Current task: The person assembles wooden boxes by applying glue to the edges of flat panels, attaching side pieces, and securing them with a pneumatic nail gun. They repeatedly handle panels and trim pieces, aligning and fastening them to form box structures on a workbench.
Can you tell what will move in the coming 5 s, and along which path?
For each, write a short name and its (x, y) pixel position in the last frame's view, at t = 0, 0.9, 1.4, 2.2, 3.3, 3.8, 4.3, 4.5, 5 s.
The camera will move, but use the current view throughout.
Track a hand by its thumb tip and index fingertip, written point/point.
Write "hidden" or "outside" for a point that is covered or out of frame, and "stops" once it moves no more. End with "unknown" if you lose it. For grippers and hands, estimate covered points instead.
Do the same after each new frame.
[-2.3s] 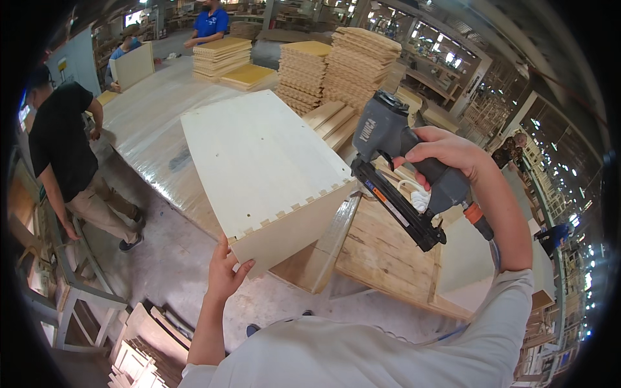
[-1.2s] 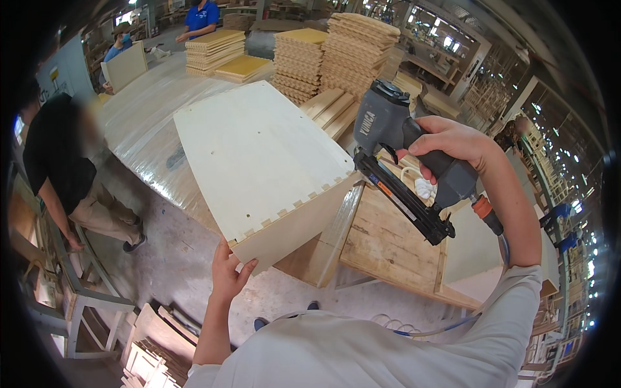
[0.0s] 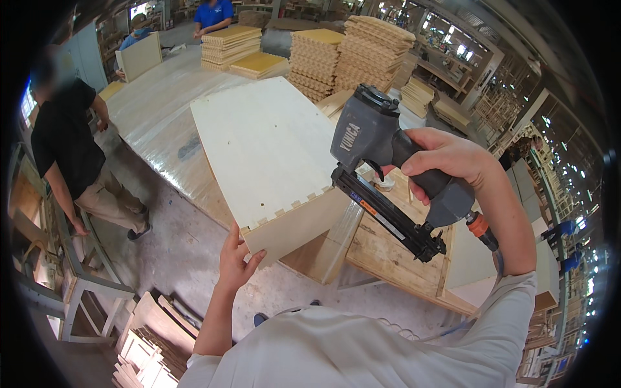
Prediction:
pale wooden dovetailed drawer box: (272, 170) (255, 175) (239, 180) (278, 164) (266, 173) (260, 172) (252, 175) (248, 176) (232, 181)
gray pneumatic nail gun: (390, 165) (350, 172) (298, 190) (346, 272) (426, 168) (403, 162) (374, 167) (355, 172) (317, 178)
left hand: (263, 251)/(262, 237) (266, 250)/(265, 236) (268, 250)/(265, 238) (198, 119)/(201, 125) (340, 254)/(336, 235) (231, 269)/(230, 266) (247, 256)/(241, 250) stops
right hand: (404, 170)/(395, 168) (375, 190)/(364, 180) (326, 215)/(317, 201) (349, 297)/(350, 275) (439, 170)/(429, 162) (408, 156)/(402, 152) (387, 166)/(379, 163) (370, 175)/(361, 171) (336, 191)/(333, 184)

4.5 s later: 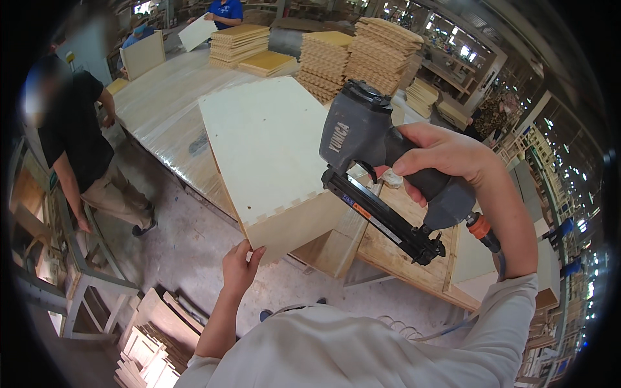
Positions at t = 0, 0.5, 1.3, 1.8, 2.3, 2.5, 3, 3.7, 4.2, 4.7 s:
pale wooden dovetailed drawer box: (275, 168) (258, 172) (255, 173) (330, 154) (229, 124) (231, 120) (243, 116) (287, 150) (276, 144) (274, 145)
gray pneumatic nail gun: (382, 165) (351, 168) (359, 184) (418, 241) (405, 245) (407, 248) (409, 246) (451, 176) (402, 142) (397, 143)
left hand: (263, 249)/(257, 244) (266, 247)/(258, 246) (273, 250)/(273, 243) (291, 196)/(273, 168) (174, 103)/(158, 94) (179, 125)/(168, 111) (249, 199)/(251, 190) (225, 142)/(238, 140) stops
right hand: (397, 167)/(386, 165) (371, 179)/(364, 175) (389, 209)/(376, 189) (416, 240)/(417, 233) (402, 242)/(405, 236) (403, 243)/(408, 235) (406, 241)/(409, 233) (460, 183)/(451, 169) (410, 146)/(405, 144) (404, 150)/(402, 143)

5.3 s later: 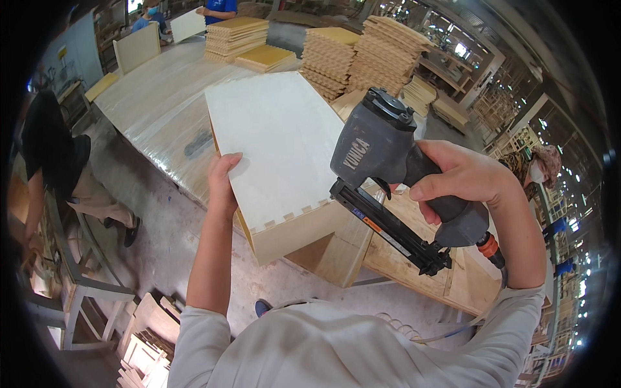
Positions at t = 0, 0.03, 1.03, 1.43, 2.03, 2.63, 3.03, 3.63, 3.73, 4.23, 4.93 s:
pale wooden dovetailed drawer box: (279, 165) (279, 166) (263, 162) (285, 161) (239, 163) (275, 160) (265, 167) (284, 173) (285, 173) (285, 173) (280, 173)
gray pneumatic nail gun: (392, 175) (390, 175) (288, 204) (422, 226) (427, 262) (426, 260) (422, 258) (441, 200) (439, 202) (439, 202) (394, 215)
left hand: (237, 154)/(241, 148) (237, 154)/(241, 148) (244, 153)/(248, 144) (234, 132)/(252, 132) (240, 158)/(236, 148) (159, 208)/(155, 193) (202, 212)/(199, 207) (251, 259)/(245, 252) stops
right hand: (413, 196)/(406, 186) (413, 196)/(406, 187) (347, 227)/(333, 206) (438, 241)/(429, 214) (420, 264)/(421, 256) (418, 257)/(420, 248) (421, 253)/(422, 248) (448, 196)/(438, 182) (443, 198)/(436, 185) (445, 198)/(440, 189) (410, 221)/(403, 208)

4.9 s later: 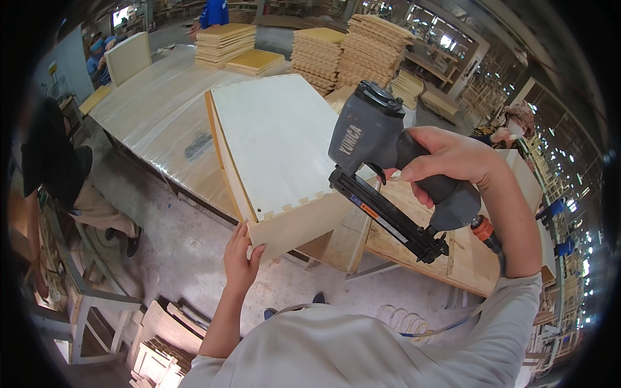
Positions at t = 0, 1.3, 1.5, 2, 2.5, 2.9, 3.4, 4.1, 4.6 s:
pale wooden dovetailed drawer box: (279, 165) (282, 164) (288, 163) (273, 167) (277, 164) (289, 169) (258, 168) (270, 167) (281, 169)
gray pneumatic nail gun: (388, 165) (382, 183) (437, 200) (422, 232) stops
left hand: (264, 245)/(254, 241) (266, 244)/(253, 244) (262, 245)/(254, 240) (213, 246)/(227, 239) (190, 154)/(194, 157) (212, 133)/(223, 132) (165, 208)/(170, 212) (205, 199)/(200, 188) (232, 225)/(214, 203)
right hand: (404, 177)/(396, 171) (404, 198)/(393, 181) (441, 200)/(435, 192) (415, 236)/(421, 222) (348, 259)/(353, 237) (311, 265)/(327, 232) (347, 182)/(339, 169) (369, 170)/(367, 170) (368, 174)/(370, 173)

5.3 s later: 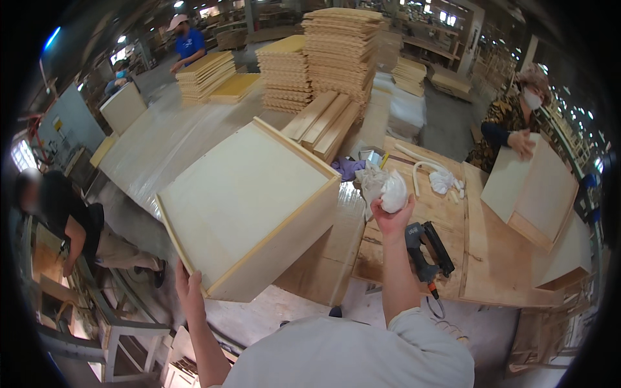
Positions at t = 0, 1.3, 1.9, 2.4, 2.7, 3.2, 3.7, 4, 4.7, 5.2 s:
pale wooden dovetailed drawer box: (246, 210) (249, 203) (249, 210) (251, 208) (251, 208) (248, 209) (240, 210) (230, 215) stops
white plastic glue bag: (393, 192) (194, 264) (258, 213) (316, 167) (331, 154) (349, 153) (349, 207) (355, 186) stops
left hand: (197, 273)/(183, 253) (227, 295)/(207, 274) (218, 287)/(197, 269) (213, 288)/(195, 272) (210, 288)/(194, 272) (206, 291)/(191, 276) (194, 290)/(186, 276) (184, 296)/(184, 285) (188, 302)/(188, 293) (184, 300)/(174, 288)
right hand: (411, 191)/(394, 181) (205, 254)/(208, 244) (260, 205)/(264, 196) (311, 159)/(316, 149) (325, 149)/(329, 137) (347, 156)/(349, 145) (360, 202)/(348, 195) (356, 197)/(337, 194) (290, 154)/(286, 137) (316, 99)/(316, 92)

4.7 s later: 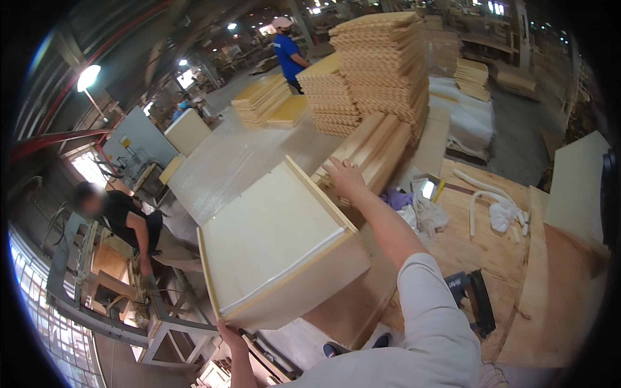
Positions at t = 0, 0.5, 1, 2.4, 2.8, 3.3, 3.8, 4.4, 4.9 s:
flat wooden strip: (357, 144) (352, 145) (445, 177) (272, 261) (275, 264) (272, 271) (274, 270) (246, 272) (247, 279)
left hand: (219, 318)/(223, 310) (211, 317)/(208, 305) (365, 246)/(345, 190) (280, 262)/(273, 251) (275, 269)/(272, 259) (281, 270)/(279, 259) (289, 273)/(280, 257) (251, 291)/(238, 265) (248, 294)/(233, 277)
right hand: (334, 187)/(328, 169) (343, 133)/(343, 124) (585, 173)/(551, 99) (316, 235)/(299, 230) (313, 240)/(300, 233) (321, 245)/(307, 237) (323, 244)/(309, 238) (280, 268)/(274, 261) (289, 281)/(277, 267)

